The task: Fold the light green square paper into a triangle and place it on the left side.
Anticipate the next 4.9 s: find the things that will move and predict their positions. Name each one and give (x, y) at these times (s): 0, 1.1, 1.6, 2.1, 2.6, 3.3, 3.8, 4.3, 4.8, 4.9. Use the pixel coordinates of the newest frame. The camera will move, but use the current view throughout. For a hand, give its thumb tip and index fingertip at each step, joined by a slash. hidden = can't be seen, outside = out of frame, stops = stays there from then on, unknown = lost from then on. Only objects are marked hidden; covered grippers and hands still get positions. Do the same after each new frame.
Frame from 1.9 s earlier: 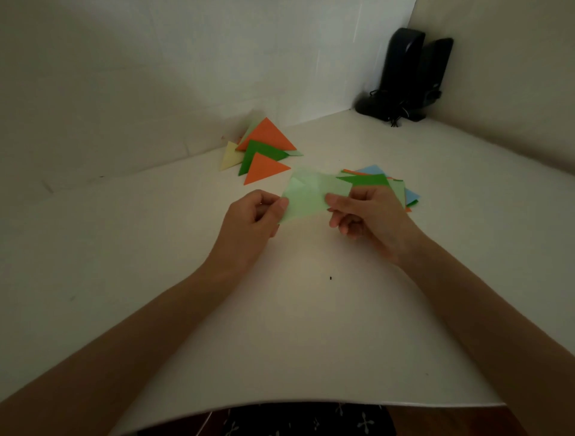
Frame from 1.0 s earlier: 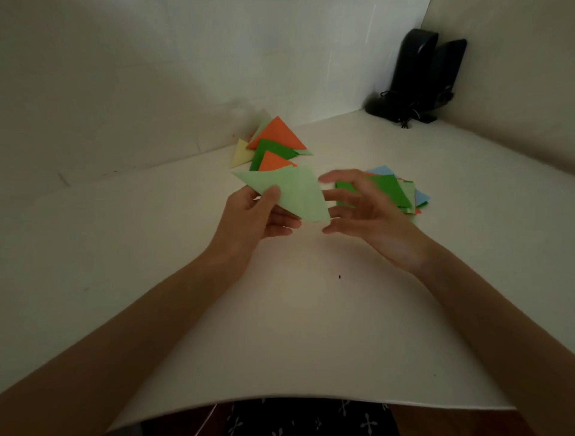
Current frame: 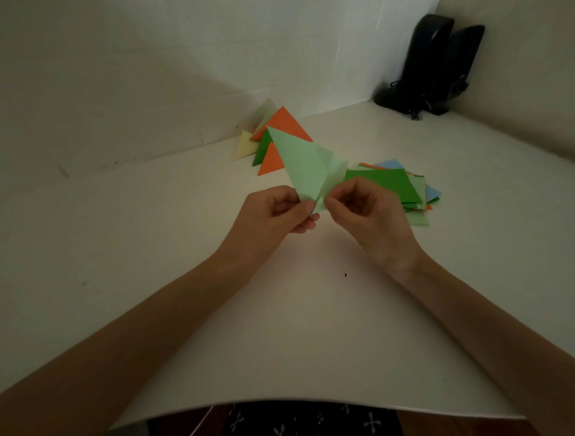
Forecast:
light green paper: (310, 169) (315, 167) (319, 170) (312, 176) (316, 189) (333, 171) (332, 177) (333, 185) (338, 183) (327, 182)
left hand: (312, 203)/(318, 202) (317, 211)/(323, 213) (319, 212)/(322, 215) (298, 201)/(301, 207) (290, 207)/(295, 206) (307, 197)/(308, 193) (305, 198)/(295, 181) (310, 210)/(313, 216) (311, 213)/(320, 217) (305, 209)/(313, 214)
right hand: (323, 201)/(329, 201) (325, 198)/(337, 196) (318, 206)/(341, 189) (332, 210)/(338, 161) (328, 213)/(325, 198) (334, 185)/(335, 193) (335, 185)/(354, 176) (322, 203)/(322, 201) (319, 204)/(322, 220) (328, 197)/(327, 213)

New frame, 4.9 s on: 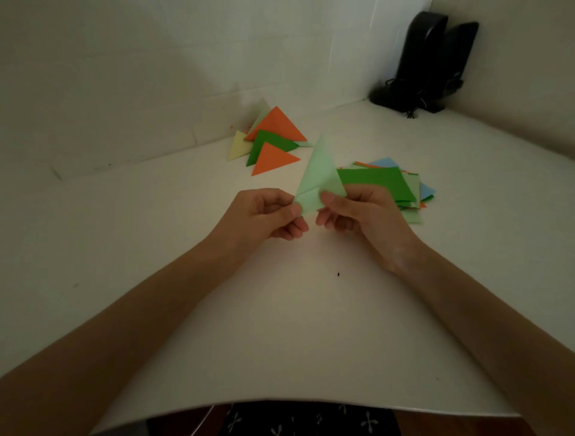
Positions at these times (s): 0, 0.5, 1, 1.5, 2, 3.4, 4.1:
light green paper: (319, 182) (331, 175) (317, 199) (318, 198) (322, 207) (311, 172) (322, 188)
left hand: (298, 209)/(305, 214) (268, 179)/(273, 193) (294, 192)/(302, 206) (290, 202)/(297, 199) (293, 204)/(300, 211) (295, 198)/(298, 196) (304, 203)/(310, 210)
right hand: (320, 196)/(319, 213) (345, 181)/(336, 198) (329, 187)/(324, 204) (338, 202)/(338, 152) (337, 188)/(337, 186) (327, 191)/(336, 171) (326, 191)/(326, 189)

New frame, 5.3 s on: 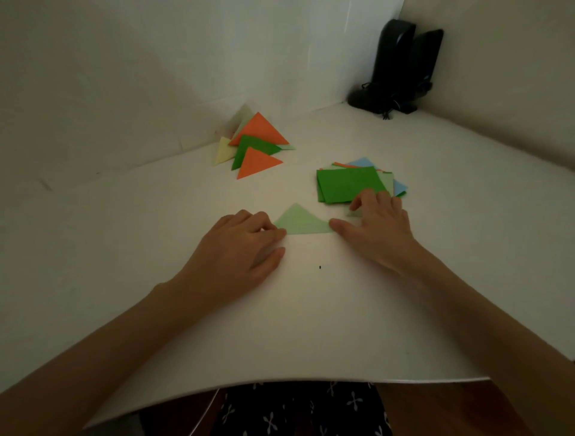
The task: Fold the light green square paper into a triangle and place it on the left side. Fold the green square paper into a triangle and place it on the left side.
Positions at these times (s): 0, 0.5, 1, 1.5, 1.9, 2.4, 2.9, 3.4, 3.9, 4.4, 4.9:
light green paper: (300, 222) (290, 222) (287, 218) (250, 159) (245, 163) stops
green paper: (349, 183) (349, 183) (349, 183) (336, 176) (269, 169) (255, 168) (270, 181) (271, 187) (283, 189) (290, 184) (290, 189)
left hand: (281, 248)/(278, 239) (249, 247)/(246, 238) (266, 246)/(261, 238) (252, 188)/(232, 180) (275, 177)/(297, 185) (270, 191)/(284, 180) (286, 202)/(290, 174) (285, 203)/(290, 170) (283, 203)/(287, 180) (270, 195)/(268, 172) (268, 199)/(273, 191)
right hand: (331, 220)/(352, 207) (297, 224)/(311, 221) (287, 187)/(313, 182) (341, 190)/(349, 186) (288, 203)/(290, 181) (288, 204)/(287, 204) (300, 193)/(303, 207) (297, 196)/(309, 181) (304, 194)/(303, 188) (316, 185)/(315, 182) (310, 189)/(310, 191)

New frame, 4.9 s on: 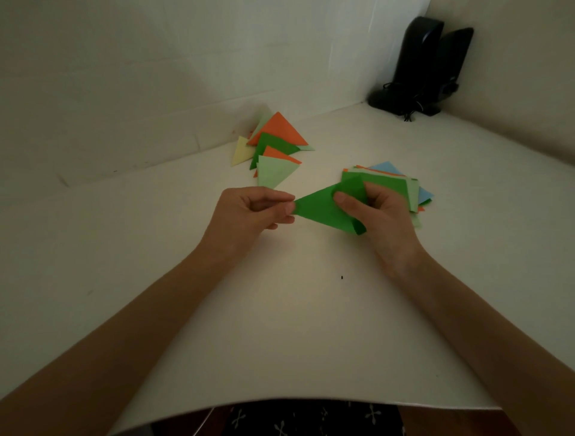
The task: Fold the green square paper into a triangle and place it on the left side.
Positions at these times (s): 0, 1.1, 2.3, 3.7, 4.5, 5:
green paper: (333, 206) (315, 188) (301, 179) (315, 176) (315, 177) (311, 180)
left hand: (289, 204)/(295, 196) (294, 193)/(296, 207) (315, 202)/(320, 204) (303, 211)/(307, 208) (305, 212)/(306, 221) (299, 212)/(295, 222)
right hand: (333, 196)/(334, 197) (296, 224)/(302, 233) (327, 194)/(329, 208) (317, 210)/(324, 208) (319, 209)/(340, 192) (322, 213)/(334, 181)

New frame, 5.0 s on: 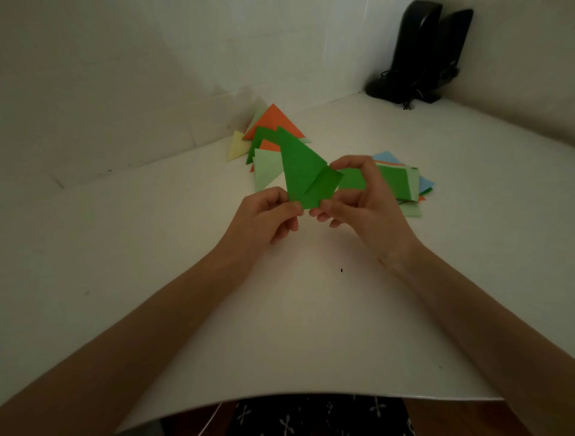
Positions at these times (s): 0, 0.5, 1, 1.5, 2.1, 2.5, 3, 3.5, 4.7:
green paper: (306, 172) (324, 178) (323, 177) (323, 180) (322, 182) (337, 189) (327, 189) (329, 212) (308, 177)
left hand: (297, 205)/(293, 215) (294, 202)/(296, 196) (297, 203)/(294, 187) (309, 215)/(312, 201) (295, 199)/(308, 209) (297, 209)/(308, 218) (295, 205)/(301, 211) (304, 210)/(308, 219) (282, 191)/(292, 196)
right hand: (320, 205)/(331, 172) (316, 206)/(308, 184) (323, 193)/(327, 181) (327, 191)/(338, 174) (324, 189)/(340, 170) (310, 209)/(316, 207) (316, 206)/(314, 210) (325, 193)/(320, 195) (301, 221)/(295, 198)

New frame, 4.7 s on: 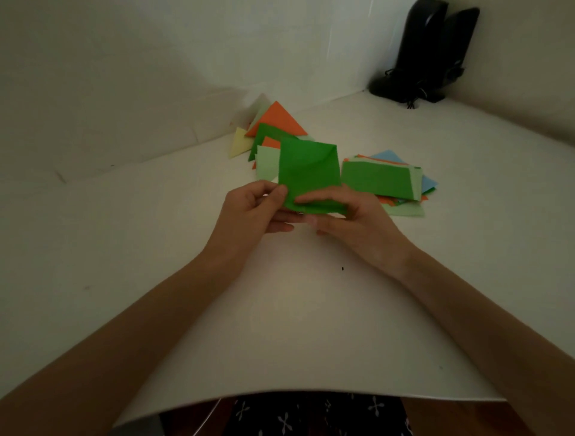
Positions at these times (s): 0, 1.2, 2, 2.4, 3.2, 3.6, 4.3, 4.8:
green paper: (310, 174) (308, 179) (316, 204) (331, 219) (329, 222) (314, 221) (305, 218) (297, 223)
left hand: (284, 188)/(294, 194) (285, 204)/(292, 211) (302, 202)/(299, 224) (307, 208)/(311, 226) (312, 205)/(312, 215) (291, 203)/(286, 222) (300, 277)/(296, 230) (294, 274)/(288, 232)
right hand: (303, 218)/(297, 196) (313, 208)/(310, 188) (320, 197)/(322, 197) (318, 203)/(318, 203) (319, 198)/(318, 207) (348, 178)/(344, 190) (303, 214)/(333, 202) (272, 209)/(303, 188)

